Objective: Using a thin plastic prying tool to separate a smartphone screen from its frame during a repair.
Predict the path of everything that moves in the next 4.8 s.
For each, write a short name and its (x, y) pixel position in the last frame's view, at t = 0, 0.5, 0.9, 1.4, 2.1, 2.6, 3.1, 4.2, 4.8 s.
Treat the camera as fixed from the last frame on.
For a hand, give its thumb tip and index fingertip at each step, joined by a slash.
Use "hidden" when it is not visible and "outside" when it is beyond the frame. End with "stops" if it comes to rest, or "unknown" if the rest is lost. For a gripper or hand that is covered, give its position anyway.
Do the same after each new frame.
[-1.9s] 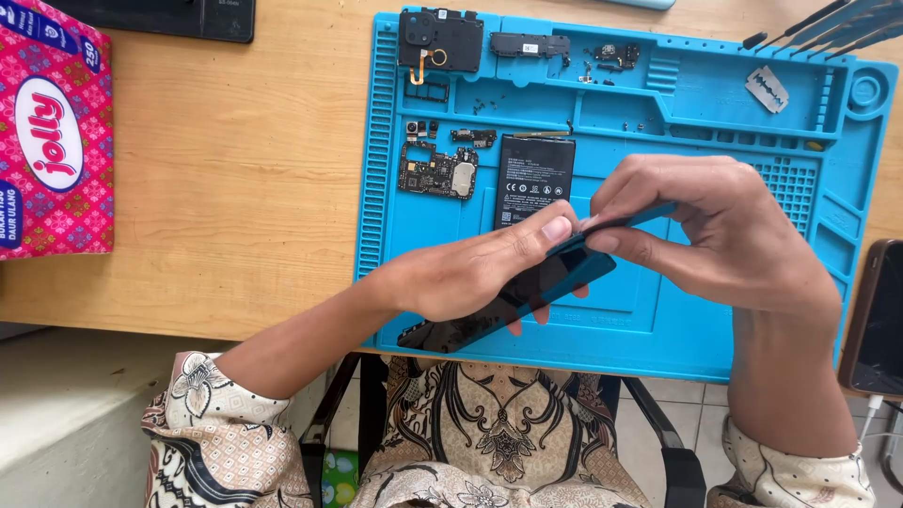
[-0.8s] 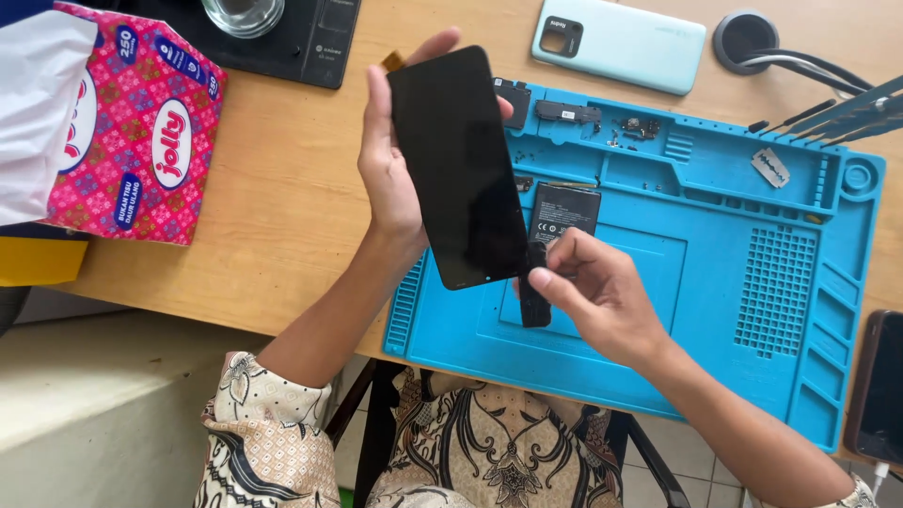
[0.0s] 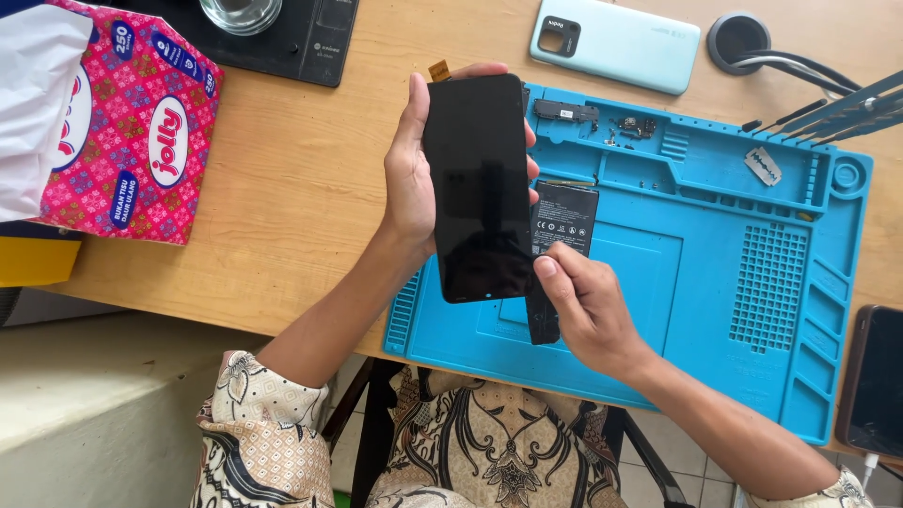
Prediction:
black smartphone screen assembly: (478, 188) (480, 184) (479, 187) (479, 187) (475, 186) (482, 193) (484, 194) (496, 209) (488, 201)
flat black plastic prying tool: (542, 305) (549, 298) (550, 292) (548, 297) (559, 314) (562, 306) (566, 308) (589, 336) (581, 325)
left hand: (416, 75)/(509, 77) (409, 80)/(497, 70) (409, 82)/(505, 79) (408, 81)/(505, 74) (402, 77)/(500, 73) (415, 86)/(516, 85) (427, 86)/(519, 84) (444, 104)/(529, 103) (423, 97)/(521, 95)
right hand: (544, 262)/(560, 297) (551, 255)/(570, 289) (543, 252)/(568, 284) (549, 254)/(570, 288) (545, 269)/(543, 296) (551, 261)/(587, 291) (549, 263)/(579, 293) (565, 293)/(599, 321) (560, 284)/(563, 311)

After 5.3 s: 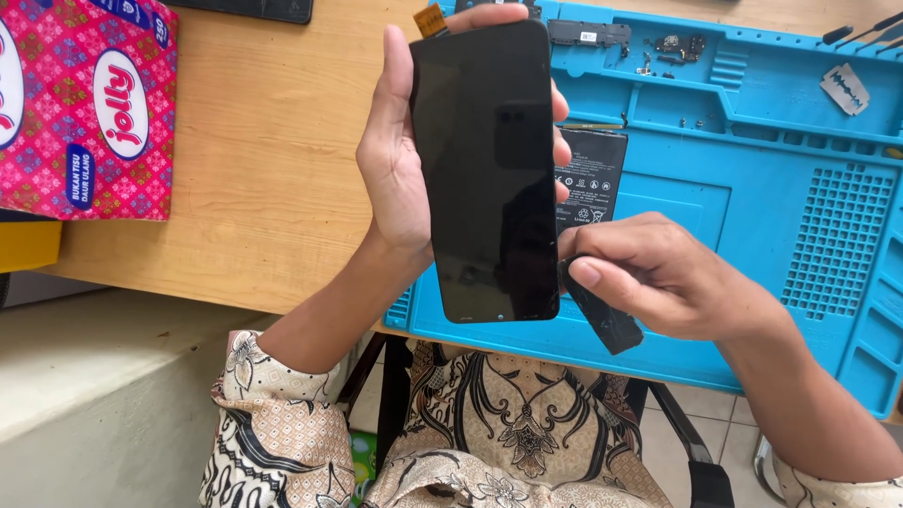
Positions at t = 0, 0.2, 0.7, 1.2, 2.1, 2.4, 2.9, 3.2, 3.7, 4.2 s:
black smartphone screen assembly: (487, 172) (483, 169) (454, 149) (440, 139) (486, 173) (483, 172) (463, 158) (468, 163) (471, 161) (442, 145)
flat black plastic prying tool: (602, 309) (602, 308) (599, 302) (601, 302) (626, 271) (627, 251) (599, 241) (620, 233) (617, 232) (623, 236)
left hand: (393, 33)/(523, 15) (389, 32)/(519, 14) (337, 20)/(501, 54) (305, 22)/(470, 37) (358, 58)/(520, 24) (352, 60)/(511, 24) (319, 60)/(472, 5) (329, 79)/(478, 18) (334, 107)/(472, 32) (277, 101)/(412, 7)
right hand: (578, 269)/(597, 295) (577, 267)/(575, 293) (579, 258)/(577, 286) (573, 254)/(524, 264) (617, 232)/(619, 267) (601, 243)/(641, 265) (603, 227)/(603, 234) (593, 224)/(592, 211) (584, 212)/(600, 211) (592, 214)/(599, 219)

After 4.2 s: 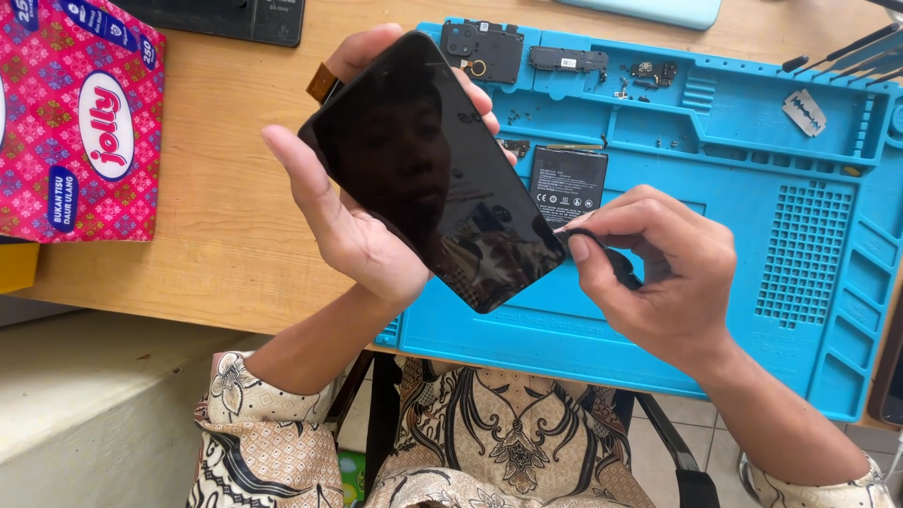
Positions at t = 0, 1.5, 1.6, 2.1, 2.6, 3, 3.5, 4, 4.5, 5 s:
black smartphone screen assembly: (432, 171) (444, 168) (438, 167) (426, 160) (419, 158) (419, 159) (440, 169) (443, 167) (467, 182) (500, 214)
flat black plastic prying tool: (605, 253) (615, 245) (615, 250) (619, 258) (618, 253) (618, 255) (614, 254) (590, 259) (689, 192) (690, 170)
left hand: (271, 130)/(401, 42) (289, 109)/(409, 37) (279, 112)/(400, 38) (257, 112)/(375, 29) (248, 120)/(412, 53) (245, 122)/(348, 18) (284, 122)/(401, 44) (299, 127)/(416, 52) (334, 86)/(462, 43) (409, 85)/(536, 80)
right hand: (575, 232)/(582, 236) (584, 232)/(594, 233) (582, 238)/(592, 240) (587, 245)/(616, 260) (587, 242)/(611, 256) (588, 245)/(608, 255) (585, 241)/(607, 256) (567, 235)/(581, 248) (667, 178)/(679, 150) (796, 108)/(841, 87)

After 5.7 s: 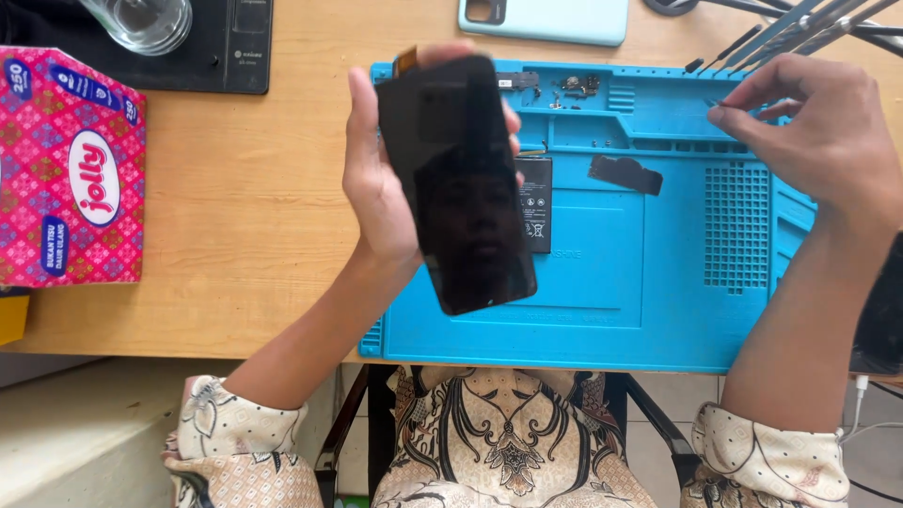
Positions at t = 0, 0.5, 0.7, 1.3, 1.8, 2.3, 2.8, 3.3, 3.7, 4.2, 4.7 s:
black smartphone screen assembly: (456, 183) (451, 132) (436, 130) (422, 122) (417, 123) (419, 126) (434, 132) (440, 137) (447, 143) (436, 137) (442, 140)
metal razor blade: (720, 104) (545, 173) (542, 169) (541, 177) (539, 187) (540, 189) (539, 183) (537, 181) (531, 195) (529, 177) (530, 178)
left hand: (350, 74)/(473, 58) (326, 70)/(438, 16) (296, 88)/(408, 19) (280, 83)/(394, 13) (275, 81)/(390, 16) (279, 85)/(394, 18) (304, 81)/(414, 31) (316, 75)/(417, 26) (334, 54)/(452, 21) (321, 78)/(419, 30) (334, 79)/(437, 33)
right hand: (713, 110)/(729, 106) (558, 203)/(559, 189) (550, 200)/(559, 190) (549, 205)/(560, 205) (556, 209)/(565, 211) (556, 212)/(566, 211) (550, 208)/(557, 205) (549, 202)/(554, 201) (544, 214)/(550, 216) (542, 193)/(552, 191) (540, 196)/(550, 192)

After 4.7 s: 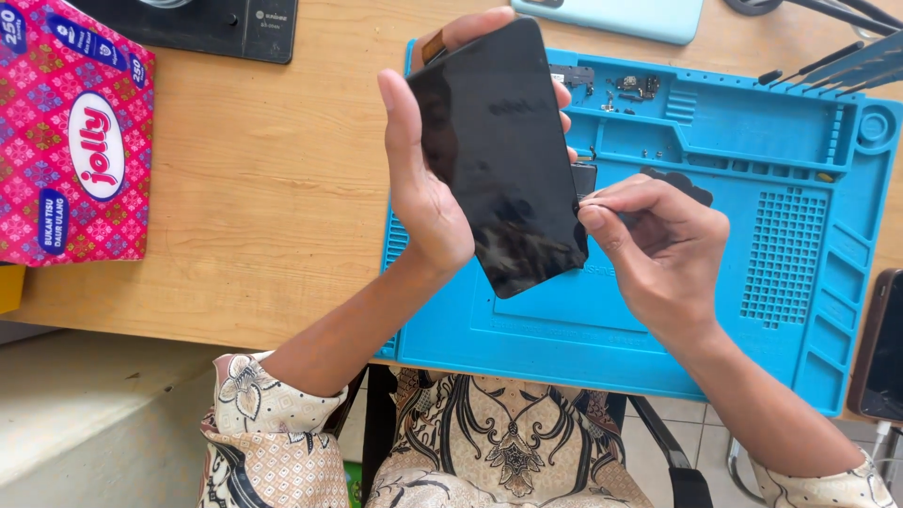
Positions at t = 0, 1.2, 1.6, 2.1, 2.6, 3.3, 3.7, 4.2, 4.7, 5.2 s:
black smartphone screen assembly: (498, 155) (506, 164) (513, 163) (506, 157) (515, 167) (525, 175) (549, 192) (547, 192) (517, 169) (503, 156)
metal razor blade: (587, 202) (604, 205) (609, 213) (614, 205) (606, 211) (610, 226) (604, 223) (598, 218) (591, 214) (597, 205)
left hand: (383, 76)/(506, 28) (388, 93)/(506, 43) (401, 71)/(529, 36) (371, 88)/(495, 31) (398, 80)/(523, 39) (422, 70)/(562, 42) (473, 87)/(591, 75) (476, 75)/(584, 73) (402, 76)/(531, 47) (366, 92)/(483, 33)
right hand: (584, 212)/(596, 209) (586, 208)/(600, 219) (580, 215)/(593, 226) (595, 212)/(608, 219) (592, 219)/(604, 228) (596, 231)/(600, 241) (595, 244)/(593, 242) (599, 248)/(598, 248) (591, 225)/(598, 235) (606, 214)/(608, 213)

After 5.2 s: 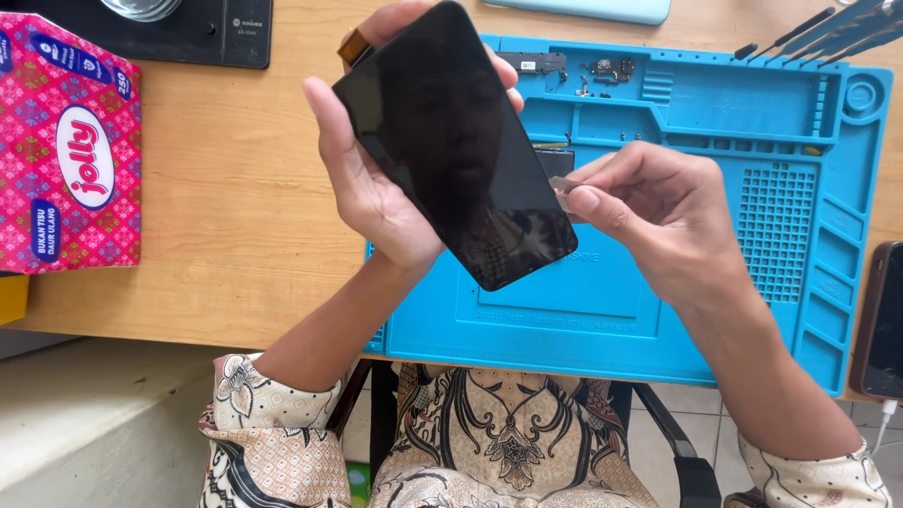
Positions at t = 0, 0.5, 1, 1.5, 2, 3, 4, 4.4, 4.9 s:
black smartphone screen assembly: (454, 144) (459, 148) (469, 153) (475, 153) (474, 159) (479, 166) (482, 180) (489, 184) (497, 189)
metal razor blade: (566, 190) (560, 178) (562, 181) (565, 181) (566, 206) (600, 200) (601, 211) (603, 199) (607, 193)
left hand: (310, 87)/(423, 23) (316, 115)/(417, 34) (333, 101)/(444, 35) (349, 83)/(460, 33) (363, 61)/(499, 32) (362, 124)/(483, 56) (357, 154)/(472, 83) (374, 157)/(488, 90) (395, 147)/(509, 90)
right hand: (574, 199)/(578, 199) (573, 189)/(583, 194) (573, 190)/(586, 195) (570, 188)/(583, 202) (570, 205)/(581, 213) (562, 203)/(598, 197) (571, 199)/(587, 209) (571, 199)/(592, 211) (573, 195)/(601, 210)

